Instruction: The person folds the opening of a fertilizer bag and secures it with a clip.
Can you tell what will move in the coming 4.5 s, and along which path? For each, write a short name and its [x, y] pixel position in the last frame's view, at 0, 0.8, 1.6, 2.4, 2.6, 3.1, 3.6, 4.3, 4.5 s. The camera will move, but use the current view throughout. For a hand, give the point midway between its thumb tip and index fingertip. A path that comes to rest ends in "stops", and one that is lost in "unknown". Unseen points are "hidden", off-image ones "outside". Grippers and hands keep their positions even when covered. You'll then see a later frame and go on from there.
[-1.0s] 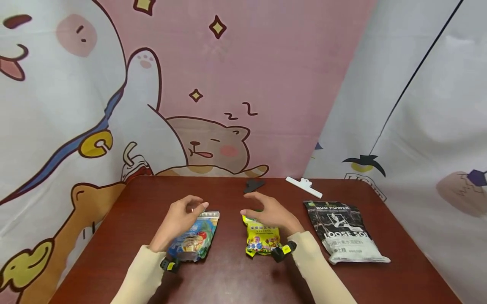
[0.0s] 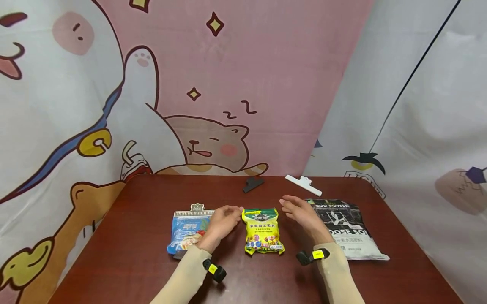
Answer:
small yellow and green fertilizer bag: [263, 231] [263, 232] [263, 231] [263, 221] stops
left hand: [247, 209] [248, 215] [250, 216] [251, 207] [252, 207] [252, 209] [253, 206] [257, 205] [259, 206]
right hand: [287, 199] [283, 215] [281, 213] [285, 206] [286, 205] [289, 206] [288, 206] [285, 204] [283, 206]

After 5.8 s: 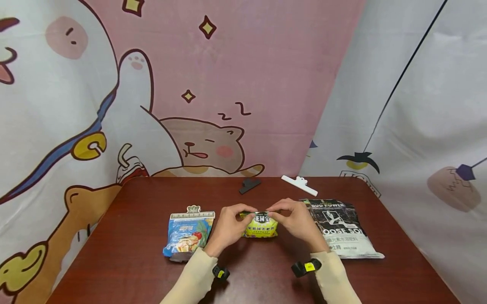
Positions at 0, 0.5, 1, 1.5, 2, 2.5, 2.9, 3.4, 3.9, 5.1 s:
left hand: [262, 214] [266, 216] [265, 216] [261, 216] [259, 215] [257, 216] [255, 215] [253, 216] [254, 216] [248, 186]

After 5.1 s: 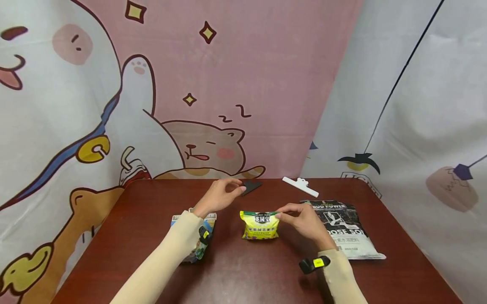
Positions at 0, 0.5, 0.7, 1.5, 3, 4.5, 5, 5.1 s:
left hand: [249, 187] [250, 181] [252, 181] [255, 183] stops

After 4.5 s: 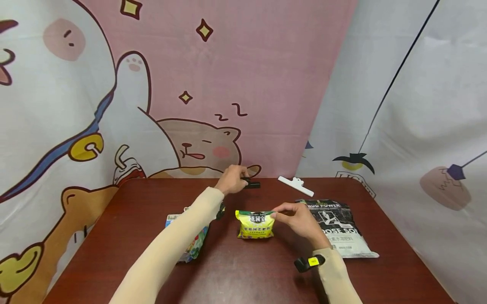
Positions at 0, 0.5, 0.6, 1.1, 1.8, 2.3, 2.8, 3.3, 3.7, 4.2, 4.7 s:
black bag clip: [251, 183] [251, 185] [250, 185] [248, 192] [246, 201] [246, 207] [251, 208] [258, 208] [264, 209] stops
left hand: [252, 182] [252, 183] [252, 184] [249, 190] [245, 200] [244, 207] [249, 208] [258, 208] [264, 209] stops

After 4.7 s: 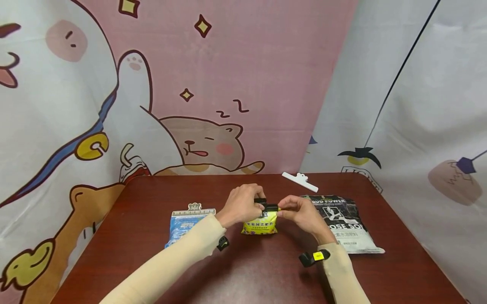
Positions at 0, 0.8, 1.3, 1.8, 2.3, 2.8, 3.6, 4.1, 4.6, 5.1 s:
small yellow and green fertilizer bag: [260, 220] [258, 221] [257, 220] [254, 226] [254, 225] [251, 226] stops
black bag clip: [266, 206] [260, 204] [259, 204] [256, 205] [256, 203] [252, 205] stops
left hand: [269, 206] [257, 200] [253, 207] [249, 207] [249, 203] [247, 207] [247, 212] [250, 198] [271, 188] [290, 189]
right hand: [283, 211] [280, 209] [281, 209] [277, 211] [275, 207] [271, 209] [272, 210] [277, 201] [305, 191] [338, 191]

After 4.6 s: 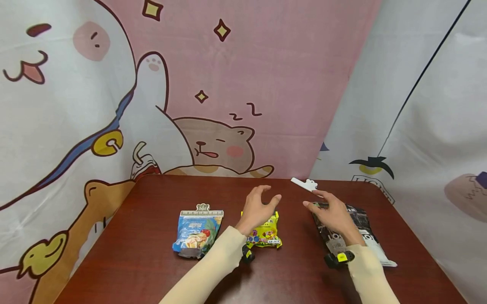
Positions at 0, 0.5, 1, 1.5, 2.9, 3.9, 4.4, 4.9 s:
large black and white fertilizer bag: [355, 236] [355, 236] [355, 236] [355, 236] [349, 232] [351, 225] [352, 221] [353, 220]
left hand: [280, 192] [300, 194] [314, 203] [317, 206] [324, 208] [328, 198] [330, 200] [331, 203]
right hand: [315, 197] [349, 198] [366, 199] [375, 206] [374, 209] [380, 200] [388, 203] [394, 209]

